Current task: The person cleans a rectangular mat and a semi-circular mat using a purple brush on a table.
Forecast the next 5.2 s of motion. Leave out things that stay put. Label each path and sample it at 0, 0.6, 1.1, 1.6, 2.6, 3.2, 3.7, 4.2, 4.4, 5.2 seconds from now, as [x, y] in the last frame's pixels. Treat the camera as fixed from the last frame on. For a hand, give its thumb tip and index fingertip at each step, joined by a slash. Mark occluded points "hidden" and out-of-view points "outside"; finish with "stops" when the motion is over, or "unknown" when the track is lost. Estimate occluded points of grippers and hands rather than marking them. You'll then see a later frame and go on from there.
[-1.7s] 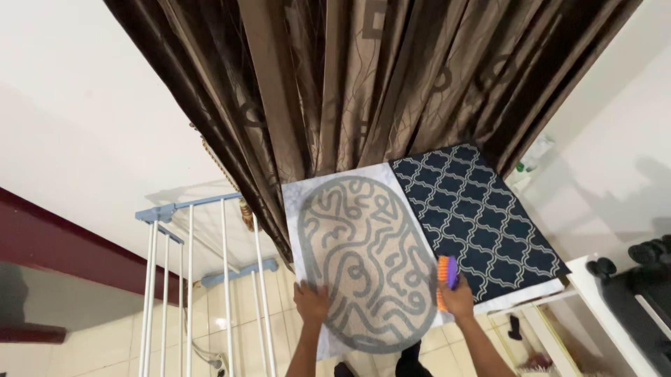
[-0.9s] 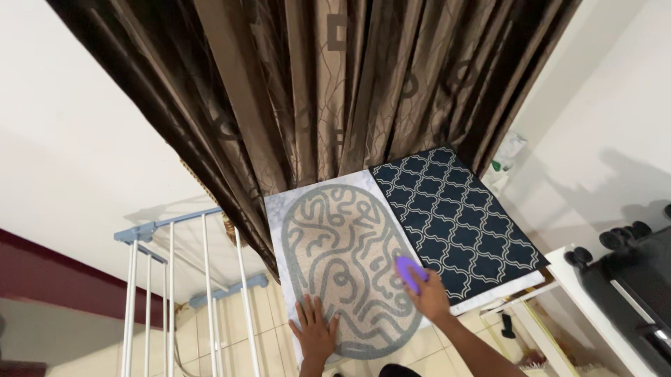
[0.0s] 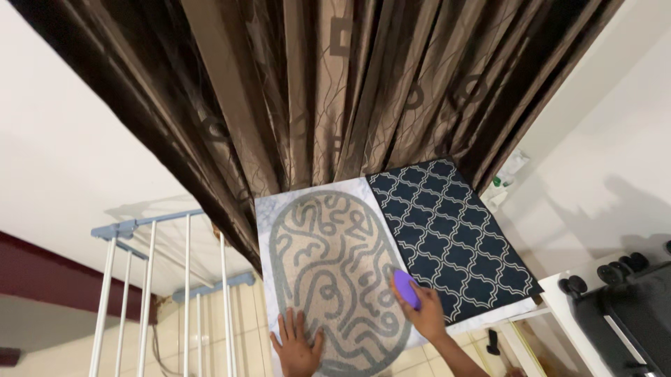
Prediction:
purple scrub brush with orange bristles: [405, 289] [362, 310] [410, 304] [381, 292] [364, 286] [384, 283] [375, 287] [372, 273] [369, 267] [360, 255]
left hand: [321, 330]/[299, 311] [318, 333]/[299, 313] [317, 329]/[297, 312] [314, 322]/[298, 309] [309, 312]/[297, 302] [310, 311]/[298, 297] [336, 272]/[319, 255] [345, 226]/[322, 213] [347, 228]/[325, 214] [339, 302]/[321, 277]
right hand: [401, 301]/[411, 279] [361, 336]/[359, 305] [397, 308]/[417, 290] [375, 305]/[388, 280] [356, 298]/[365, 275] [372, 293]/[395, 273] [364, 286]/[375, 266] [361, 265]/[366, 240] [360, 263]/[363, 237] [354, 266]/[362, 239]

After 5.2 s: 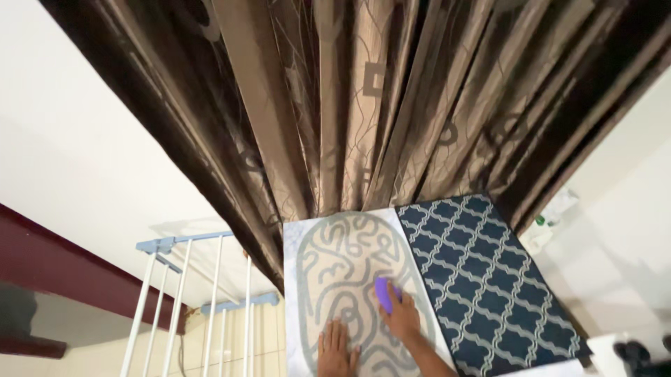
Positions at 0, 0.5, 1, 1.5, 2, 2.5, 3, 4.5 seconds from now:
purple scrub brush with orange bristles: [385, 294] [358, 346] [420, 346] [366, 360] [390, 341] [447, 338] [385, 337] [287, 313]
left hand: [361, 345]/[343, 316] outside/[324, 338] outside/[321, 340] outside/[321, 343] outside/[322, 342] outside/[325, 341] [351, 348]/[323, 335] [307, 315]/[275, 298]
right hand: [378, 305]/[388, 277] [351, 360]/[363, 329] [406, 361]/[423, 331] outside/[366, 354] [384, 357]/[392, 332] [435, 348]/[446, 324] [379, 355]/[395, 323] [402, 329]/[396, 312]

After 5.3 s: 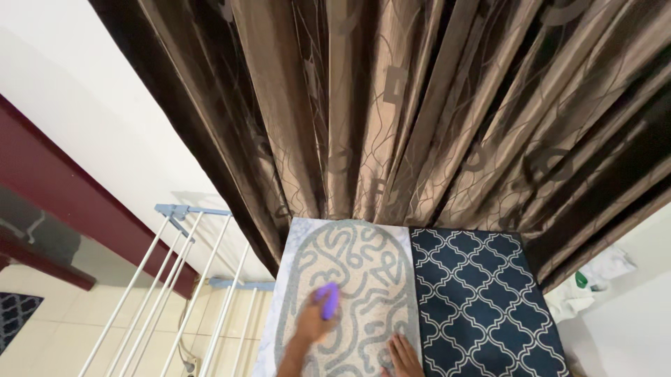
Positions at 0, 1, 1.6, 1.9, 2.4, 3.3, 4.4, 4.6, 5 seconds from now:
purple scrub brush with orange bristles: [328, 299] [314, 270] [346, 331] [348, 334] [398, 342] [426, 334] [342, 283] [389, 258] [341, 246]
left hand: [337, 318]/[329, 290] [325, 281]/[311, 258] [344, 331]/[339, 314] [334, 329]/[327, 307] [333, 339]/[323, 310] [330, 353]/[322, 314] [342, 330]/[316, 277] stops
right hand: [376, 361]/[387, 334] [375, 352]/[385, 324] [346, 339]/[356, 328] [340, 356]/[352, 329] [388, 362]/[406, 339] [419, 345]/[441, 331] [344, 301]/[347, 275] [388, 275]/[392, 251] [337, 262]/[346, 240]

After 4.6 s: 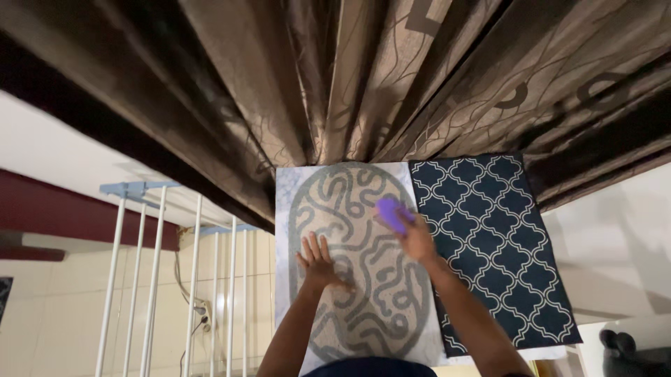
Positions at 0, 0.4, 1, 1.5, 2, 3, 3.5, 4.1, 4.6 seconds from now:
purple scrub brush with orange bristles: [393, 215] [341, 208] [425, 214] [398, 288] [373, 331] [383, 336] [386, 329] [395, 326] [390, 311]
left hand: [353, 292]/[317, 237] [353, 295]/[320, 239] [352, 295]/[315, 240] [344, 291]/[320, 268] [331, 300]/[321, 277] [333, 351]/[315, 317] outside/[363, 342] [358, 370]/[354, 347] [351, 369]/[354, 357]
right hand: [394, 231]/[395, 207] [339, 225]/[345, 201] [412, 224]/[430, 208] [394, 308]/[405, 283] [366, 349]/[391, 323] [373, 354]/[395, 335] [380, 349]/[396, 330] [392, 336]/[409, 323] [388, 319]/[403, 310]

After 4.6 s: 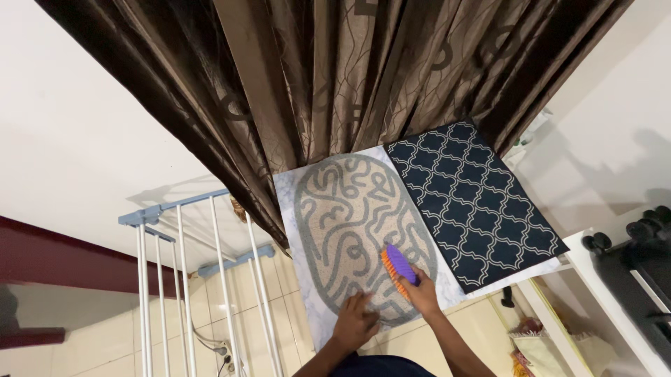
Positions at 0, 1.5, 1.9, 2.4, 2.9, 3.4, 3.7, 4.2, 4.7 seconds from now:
purple scrub brush with orange bristles: [397, 268] [406, 230] [388, 200] [391, 207] [414, 242] [404, 219] [347, 238] [384, 226] [445, 230]
oval beige and grey patterned mat: [363, 237] [343, 194] [336, 200] [341, 198] [356, 237] stops
left hand: [376, 328]/[376, 317] [327, 245]/[306, 233] [292, 249]/[287, 249] [298, 243]/[294, 246] [304, 274]/[301, 284] [302, 248]/[292, 251] [335, 255]/[318, 242] stops
right hand: [397, 274]/[407, 265] [416, 232]/[411, 229] [395, 203]/[394, 198] [397, 212]/[400, 206] [422, 239]/[417, 246] [412, 219]/[411, 218] [352, 253]/[358, 223] [380, 242]/[388, 221] [436, 250]/[447, 225]

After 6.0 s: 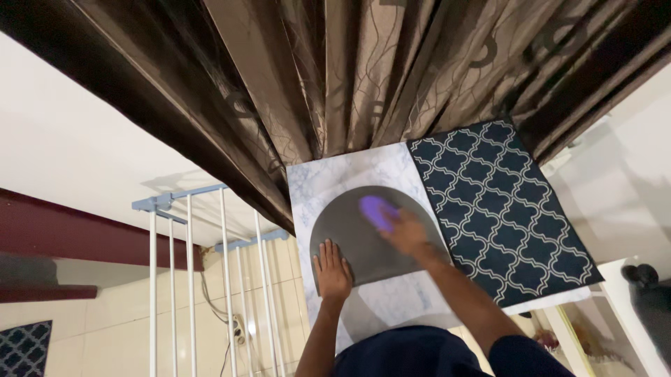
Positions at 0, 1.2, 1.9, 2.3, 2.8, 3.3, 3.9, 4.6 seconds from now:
purple scrub brush with orange bristles: [379, 214] [396, 260] [371, 264] [330, 237] [394, 205] [303, 194] [327, 260] [373, 302]
left hand: [343, 259]/[333, 244] [399, 274]/[396, 248] [375, 271]/[367, 251] [339, 237]/[328, 221] [399, 218]/[394, 194] [317, 194]/[305, 187] [334, 267]/[322, 250] [371, 274]/[366, 285]
right hand: [381, 231]/[383, 206] [398, 282]/[419, 252] [393, 259]/[409, 242] [376, 260]/[402, 229] [380, 255]/[406, 224] [379, 254]/[405, 223] [383, 253]/[408, 221] [376, 307]/[375, 291]

